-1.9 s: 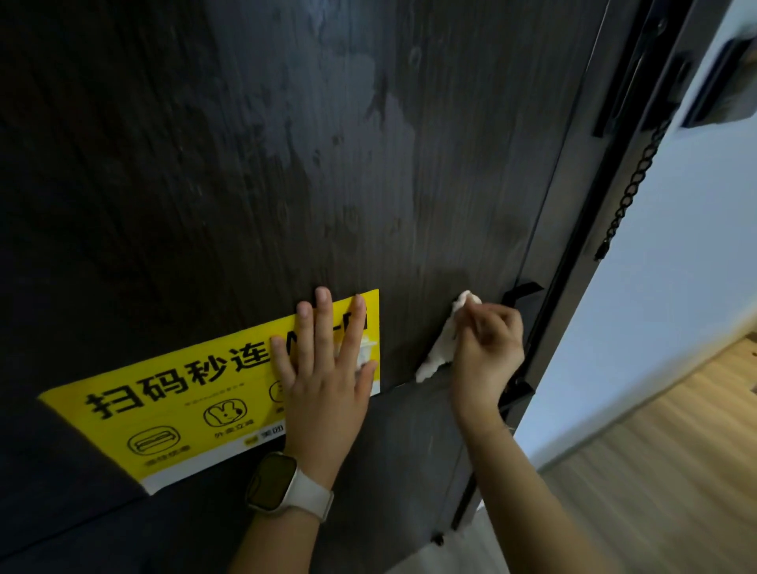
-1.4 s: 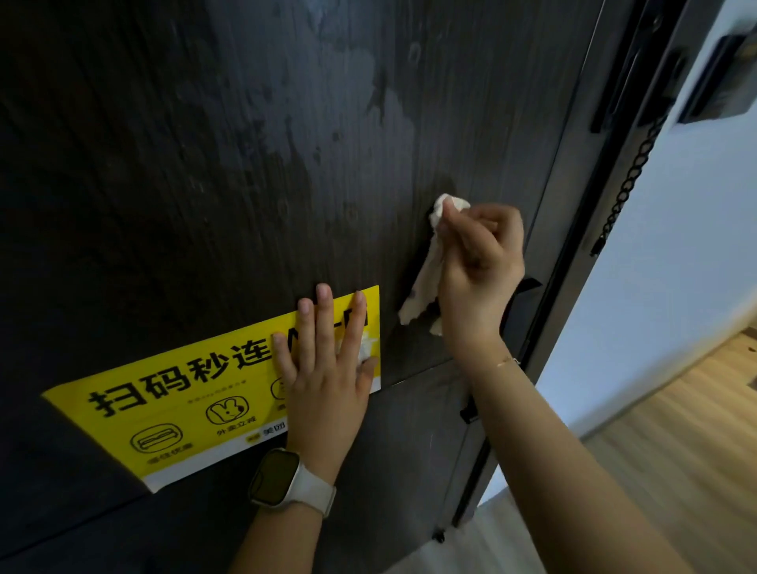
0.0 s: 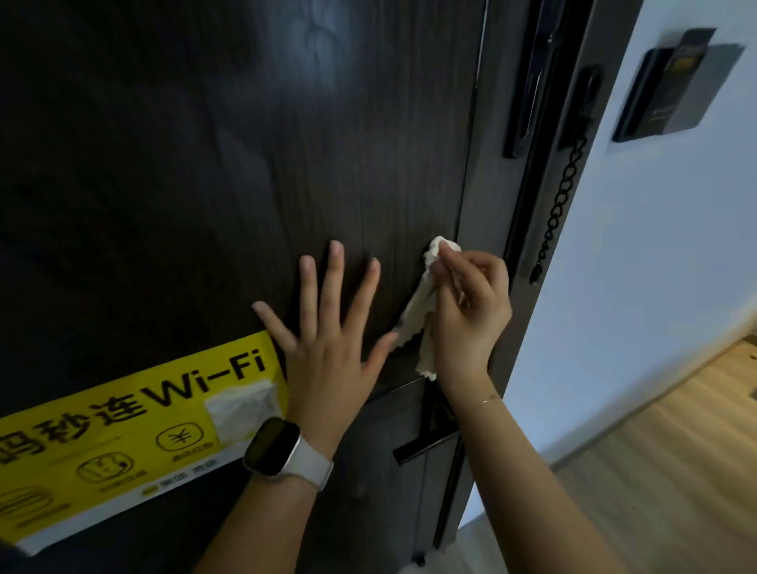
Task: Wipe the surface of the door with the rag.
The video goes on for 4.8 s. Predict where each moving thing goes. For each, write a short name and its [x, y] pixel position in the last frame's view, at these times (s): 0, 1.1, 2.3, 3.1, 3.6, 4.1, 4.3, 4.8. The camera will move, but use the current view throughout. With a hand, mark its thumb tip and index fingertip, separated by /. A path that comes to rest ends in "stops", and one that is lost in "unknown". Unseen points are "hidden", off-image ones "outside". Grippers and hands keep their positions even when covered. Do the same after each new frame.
white spotted rag: [423, 302] [467, 299] [488, 364] [484, 444] outside outside outside outside
left hand: [386, 323]/[365, 257] [416, 289]/[400, 214] [446, 327]/[422, 260] [422, 341]/[421, 279] outside/[282, 541] outside outside outside
right hand: [444, 267]/[445, 247] [475, 294]/[458, 286] [502, 357]/[486, 335] [490, 430]/[481, 418] [324, 537]/[324, 516] outside outside outside

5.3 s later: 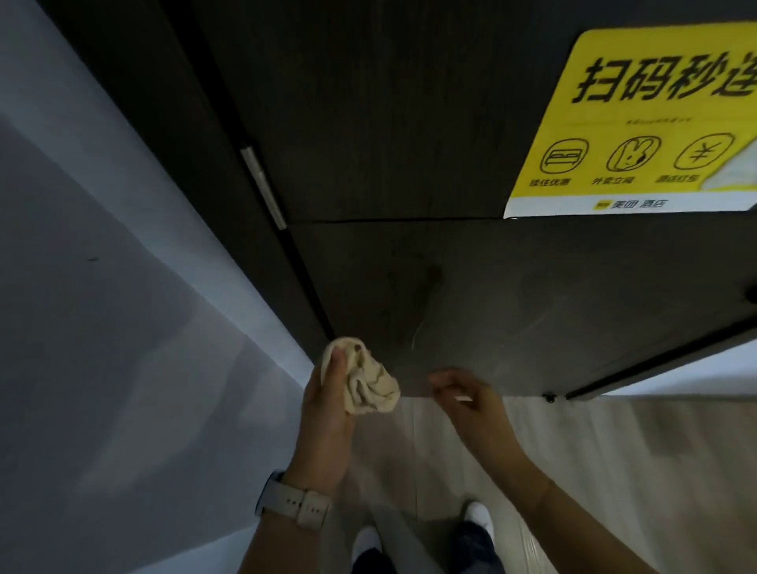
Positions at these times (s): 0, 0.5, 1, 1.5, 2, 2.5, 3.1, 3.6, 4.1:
white spotted rag: [363, 379] [354, 356] [368, 350] [360, 260] [388, 244] [411, 272] [430, 288] [431, 327] [433, 308]
left hand: [343, 359]/[364, 356] [350, 342]/[354, 335] [369, 342]/[365, 341] [366, 258]/[361, 254] [377, 255]/[384, 239] [399, 280]/[410, 267] [418, 287]/[434, 283] [423, 328]/[436, 323] [424, 307]/[435, 304]
right hand: [437, 389]/[428, 382] [420, 368]/[414, 339] [430, 344]/[426, 330] [458, 266]/[465, 246] [457, 269]/[463, 247] [460, 266]/[464, 245] [471, 286]/[479, 270] [473, 291]/[484, 274] [471, 297]/[481, 284]

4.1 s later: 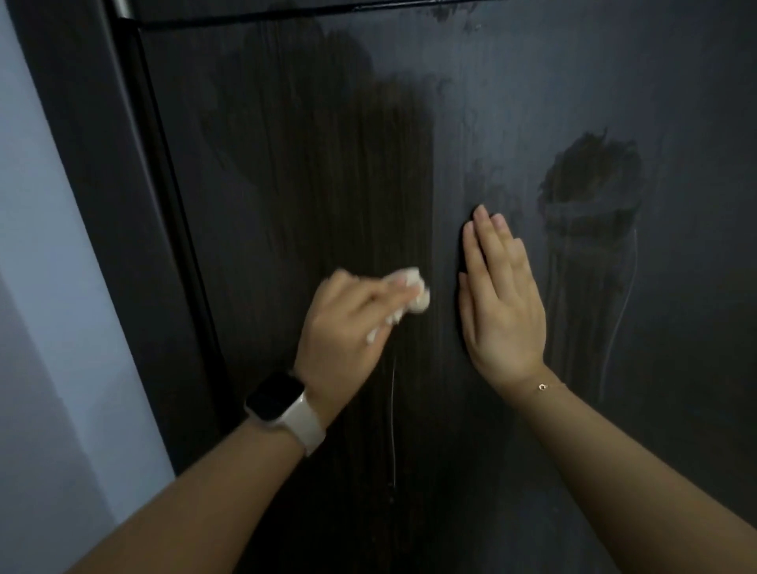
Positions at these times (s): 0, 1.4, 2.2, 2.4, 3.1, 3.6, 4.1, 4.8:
white spotted rag: [407, 297] [404, 483] [389, 439] [394, 477] [397, 482] [393, 463] [382, 476] [325, 415]
left hand: [392, 301]/[408, 280] [391, 498]/[416, 475] [384, 449]/[390, 425] [394, 484]/[395, 461] [408, 487]/[403, 467] [403, 462]/[397, 445] [389, 479]/[381, 459] [319, 429]/[332, 410]
right hand: [470, 269]/[478, 221] [467, 328]/[468, 286] [467, 328]/[469, 285] [467, 330]/[468, 286] [468, 328]/[468, 286] [467, 330]/[468, 287] [466, 329]/[468, 287] [451, 331]/[459, 284]

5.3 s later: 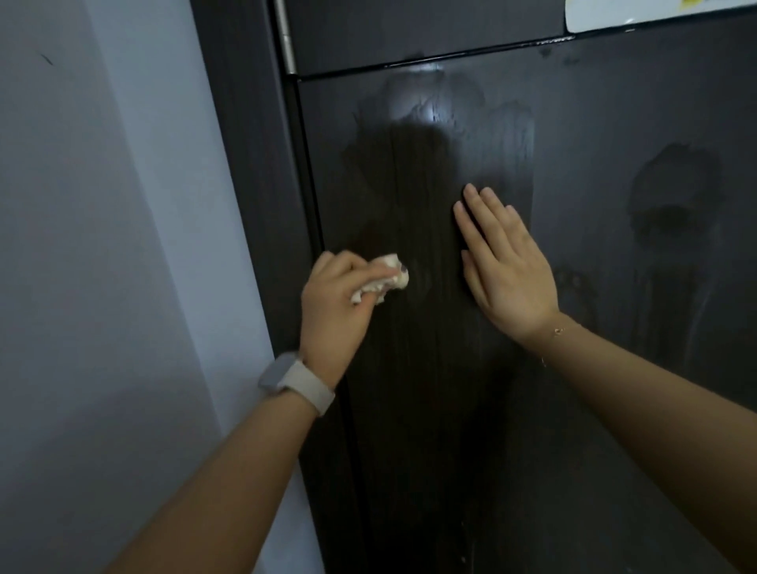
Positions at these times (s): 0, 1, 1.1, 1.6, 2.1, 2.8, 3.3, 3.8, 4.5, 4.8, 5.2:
white spotted rag: [384, 277] [375, 195] [372, 154] [369, 220] [364, 239] [415, 467] outside outside outside outside outside
left hand: [379, 284]/[390, 272] [375, 198]/[380, 185] [372, 158]/[377, 142] [356, 229]/[368, 217] [350, 249]/[361, 231] [416, 472]/[417, 452] outside outside outside outside outside
right hand: [468, 247]/[467, 199] [468, 246]/[465, 200] [470, 246]/[466, 200] [469, 248]/[466, 201] [469, 247]/[465, 201] [511, 484]/[519, 435] [503, 501]/[516, 464] [502, 498]/[516, 468] stops

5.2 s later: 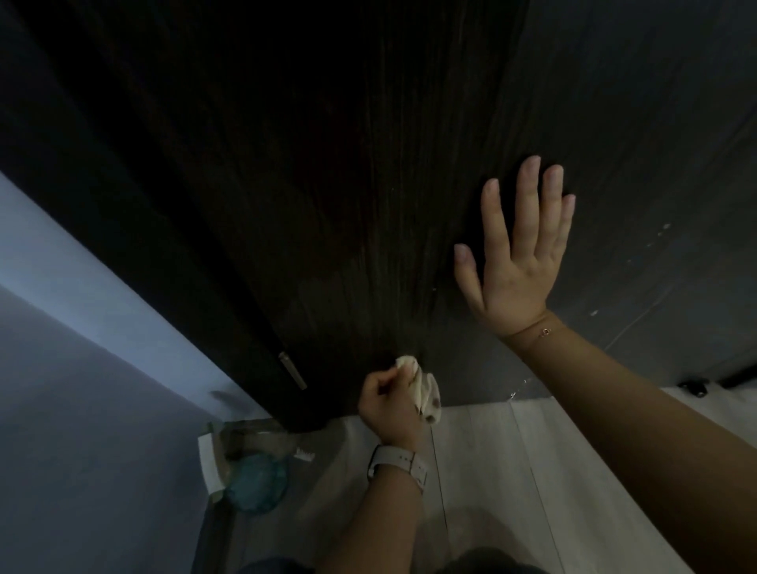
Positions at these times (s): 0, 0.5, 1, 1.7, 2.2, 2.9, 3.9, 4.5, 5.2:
white spotted rag: [421, 388] [422, 410] [413, 379] [543, 255] [425, 339] [405, 311] [360, 344] [335, 349] [486, 417]
left hand: [410, 368]/[405, 374] [418, 387]/[409, 390] [404, 348]/[397, 345] [312, 353]/[289, 303] [332, 310]/[219, 281] [296, 324]/[208, 288] [279, 339]/[180, 283] [268, 338]/[168, 286] [340, 317]/[246, 272]
right hand: [461, 235]/[499, 175] [461, 237]/[498, 179] [471, 248]/[496, 189] [555, 284]/[573, 243] [445, 347]/[426, 328] [428, 321]/[412, 300] [380, 352]/[361, 330] [354, 355]/[336, 333] [491, 415]/[517, 401]

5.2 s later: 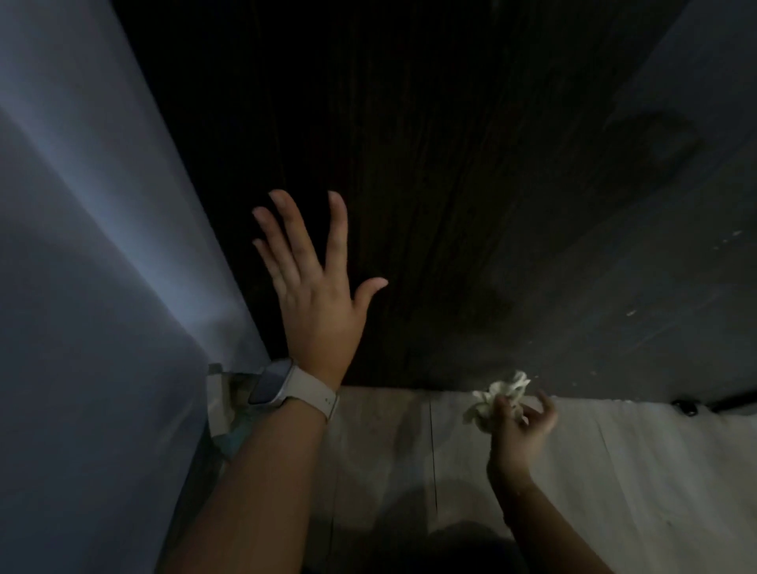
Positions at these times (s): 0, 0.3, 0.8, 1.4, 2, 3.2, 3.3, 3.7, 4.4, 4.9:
white spotted rag: [499, 401] [462, 385] [421, 394] [355, 380] [456, 370] [502, 343] [572, 346] [464, 328] [501, 275] [703, 228]
left hand: [391, 267]/[323, 190] [402, 266]/[326, 183] [406, 267]/[330, 196] [404, 269]/[331, 194] [398, 270]/[330, 195] [391, 264]/[321, 195] [393, 263]/[325, 197] [386, 272]/[328, 193] [396, 270]/[332, 194] [455, 252]/[394, 162]
right hand: [506, 400]/[533, 390] [459, 381]/[463, 382] [408, 390]/[412, 390] [362, 376]/[361, 372] [445, 373]/[459, 367] [502, 346]/[509, 354] [569, 343]/[576, 357] [467, 334]/[474, 341] [501, 286]/[510, 281] [693, 229]/[727, 217]

